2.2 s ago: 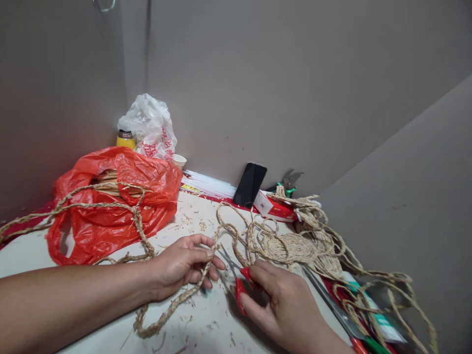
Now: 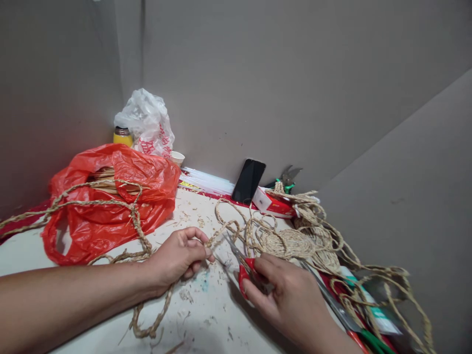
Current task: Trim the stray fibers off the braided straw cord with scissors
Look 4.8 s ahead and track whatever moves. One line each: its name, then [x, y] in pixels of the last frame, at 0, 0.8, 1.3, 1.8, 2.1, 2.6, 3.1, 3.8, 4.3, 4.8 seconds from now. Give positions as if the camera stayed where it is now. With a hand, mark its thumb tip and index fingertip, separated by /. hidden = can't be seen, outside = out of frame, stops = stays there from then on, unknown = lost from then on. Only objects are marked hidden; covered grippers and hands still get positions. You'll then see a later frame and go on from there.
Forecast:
small red-handled scissors: [242, 263] [239, 261] [230, 278] [240, 269] [240, 271] [240, 276] [239, 279] [239, 280] [254, 256] [273, 245]
braided straw cord: [208, 246] [211, 248] [209, 257] [215, 250] [215, 251] [217, 255] [215, 255] [215, 257] [218, 253] [222, 260]
left hand: [214, 251]/[207, 244] [217, 248]/[214, 242] [215, 267]/[217, 245] [220, 249]/[219, 253] [219, 250]/[219, 254] [221, 255]/[218, 258] [222, 254]/[216, 258] [219, 257]/[218, 260] [221, 253]/[220, 261] [229, 267]/[224, 273]
right hand: [247, 277]/[260, 290] [244, 273]/[258, 288] [240, 295]/[250, 302] [248, 282]/[262, 298] [248, 286]/[262, 295] [247, 294]/[265, 305] [245, 293]/[267, 311] [247, 294]/[271, 310] [241, 264]/[248, 289] [263, 248]/[245, 250]

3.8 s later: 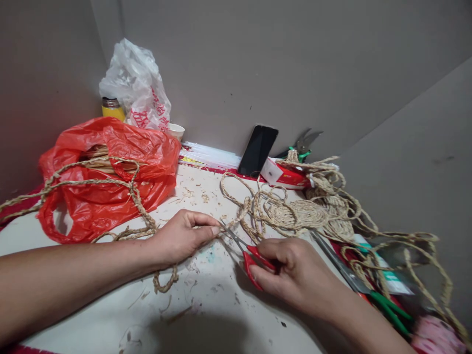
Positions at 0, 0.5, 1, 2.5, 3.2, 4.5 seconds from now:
small red-handled scissors: [245, 251] [261, 228] [284, 216] [244, 253] [244, 254] [260, 232]
left hand: [224, 230]/[223, 234] [225, 227]/[225, 235] [235, 240]/[229, 246] [227, 230]/[222, 241] [227, 228]/[222, 246] [223, 228]/[224, 223]
right hand: [253, 264]/[279, 277] [247, 237]/[254, 259] [273, 219]/[252, 222] [253, 268]/[271, 286] [251, 269]/[274, 291] [245, 239]/[246, 246]

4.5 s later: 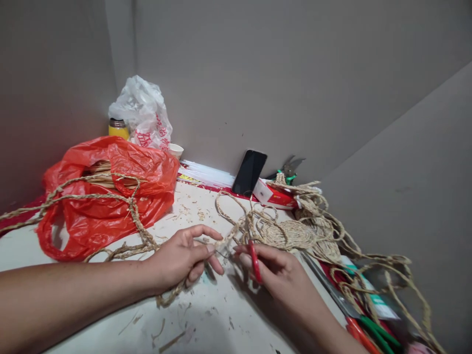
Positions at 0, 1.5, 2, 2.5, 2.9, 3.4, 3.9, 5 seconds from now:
small red-handled scissors: [253, 252] [238, 260] [236, 259] [236, 261] [237, 264] [240, 255] [271, 242] [278, 241]
braided straw cord: [216, 249] [209, 254] [210, 253] [209, 252] [209, 252] [222, 274] [231, 268] [226, 262]
left hand: [218, 247]/[220, 241] [219, 245]/[217, 238] [219, 247]/[217, 239] [221, 246]/[217, 240] [220, 244]/[217, 239] [236, 272]/[223, 266] [232, 273]/[229, 276] [228, 271]/[221, 269]
right hand: [239, 259]/[240, 267] [243, 276]/[258, 282] [243, 275]/[259, 289] [241, 276]/[259, 292] [242, 276]/[260, 297] [230, 258]/[231, 277] [258, 245]/[260, 259] [262, 247]/[265, 257]

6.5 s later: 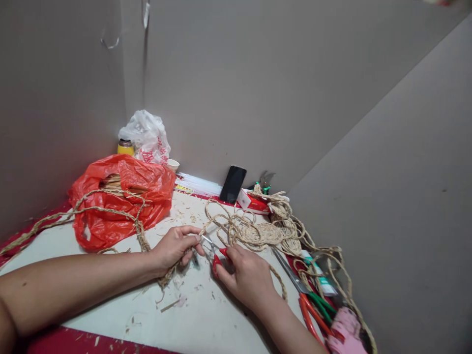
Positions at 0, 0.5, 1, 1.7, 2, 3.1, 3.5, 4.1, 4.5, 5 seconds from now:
small red-handled scissors: [216, 251] [217, 255] [216, 256] [216, 256] [218, 257] [228, 230] [227, 227] [234, 235] [222, 263] [221, 266]
braided straw cord: [201, 235] [203, 238] [202, 238] [202, 243] [202, 242] [209, 250] [210, 248] [204, 244] [204, 244] [205, 248]
left hand: [203, 239]/[204, 236] [206, 240]/[205, 237] [205, 241]/[204, 238] [206, 244]/[206, 242] [204, 243]/[206, 241] [214, 251]/[209, 252] [213, 249]/[216, 257] [208, 245]/[208, 248] [207, 247]/[206, 247] [208, 250]/[208, 252]
right hand: [222, 262]/[227, 266] [221, 263]/[228, 272] [220, 265]/[230, 276] [222, 268]/[231, 278] [222, 266]/[234, 280] [219, 231]/[218, 242] [215, 230]/[214, 237] [225, 240]/[231, 256] [225, 275]/[234, 283] [224, 276]/[234, 282]

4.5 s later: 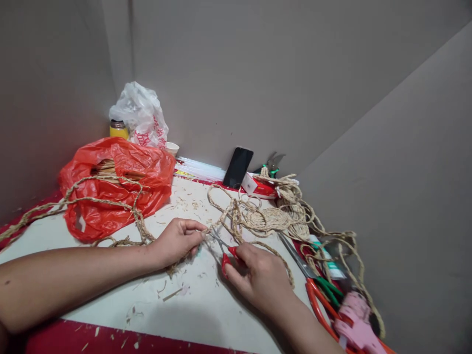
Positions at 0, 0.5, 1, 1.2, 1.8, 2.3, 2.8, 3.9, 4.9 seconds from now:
small red-handled scissors: [225, 250] [224, 253] [225, 262] [226, 262] [240, 243] [247, 235] [253, 237] [235, 257] [230, 258]
braided straw cord: [206, 232] [208, 236] [207, 239] [207, 240] [216, 247] [221, 252] [217, 242] [210, 236] [210, 233]
left hand: [210, 235]/[209, 234] [210, 239]/[210, 240] [211, 241]/[208, 245] [211, 240]/[207, 246] [219, 252]/[217, 250] [225, 262]/[220, 265] [216, 244]/[219, 247] [212, 239]/[217, 238] [208, 238]/[215, 232]
right hand: [229, 262]/[238, 270] [227, 264]/[238, 268] [229, 272]/[243, 282] [229, 271]/[244, 285] [230, 248]/[240, 269] [234, 240]/[240, 255] [240, 244]/[249, 259] [240, 270]/[253, 281] [232, 272]/[251, 291]

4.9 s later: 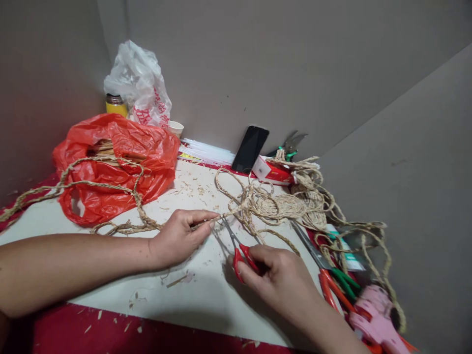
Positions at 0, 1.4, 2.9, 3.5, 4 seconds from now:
small red-handled scissors: [237, 246] [264, 228] [242, 252] [244, 257] [241, 258]
braided straw cord: [216, 219] [225, 248] [219, 234] [216, 235] [218, 239]
left hand: [213, 225]/[221, 219] [226, 262]/[231, 249] [226, 235]/[219, 235] [222, 236]/[218, 239] [224, 240]/[217, 247]
right hand: [238, 260]/[259, 280] [252, 232]/[255, 247] [246, 264]/[264, 274] [248, 268]/[269, 285] [248, 271]/[273, 286]

